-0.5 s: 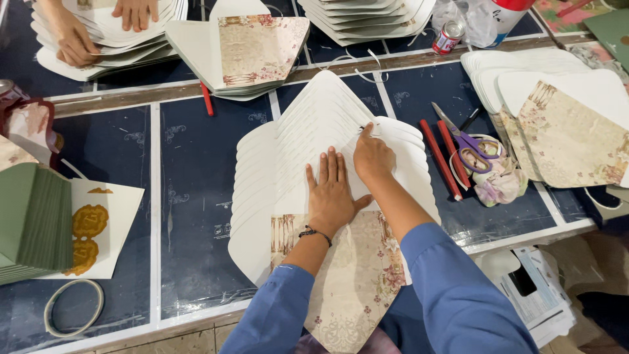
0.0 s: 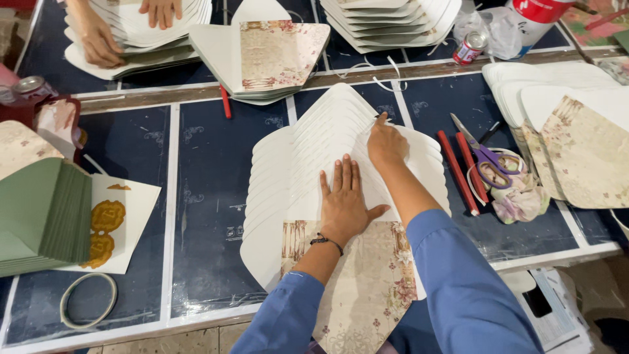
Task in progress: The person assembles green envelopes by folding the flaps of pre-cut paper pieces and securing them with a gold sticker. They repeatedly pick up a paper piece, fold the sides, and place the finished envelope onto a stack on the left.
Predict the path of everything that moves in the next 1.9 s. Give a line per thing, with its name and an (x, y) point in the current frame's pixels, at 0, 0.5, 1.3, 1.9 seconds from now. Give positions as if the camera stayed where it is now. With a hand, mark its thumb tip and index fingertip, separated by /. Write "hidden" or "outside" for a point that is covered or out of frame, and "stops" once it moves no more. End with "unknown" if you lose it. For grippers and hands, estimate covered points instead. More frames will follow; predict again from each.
bunch of white tape backing strips: (374, 123) (390, 93) (345, 118) (367, 127)
right hand: (382, 132)/(385, 117) (407, 91)/(403, 84) (366, 139)/(362, 117) (385, 132)/(388, 121)

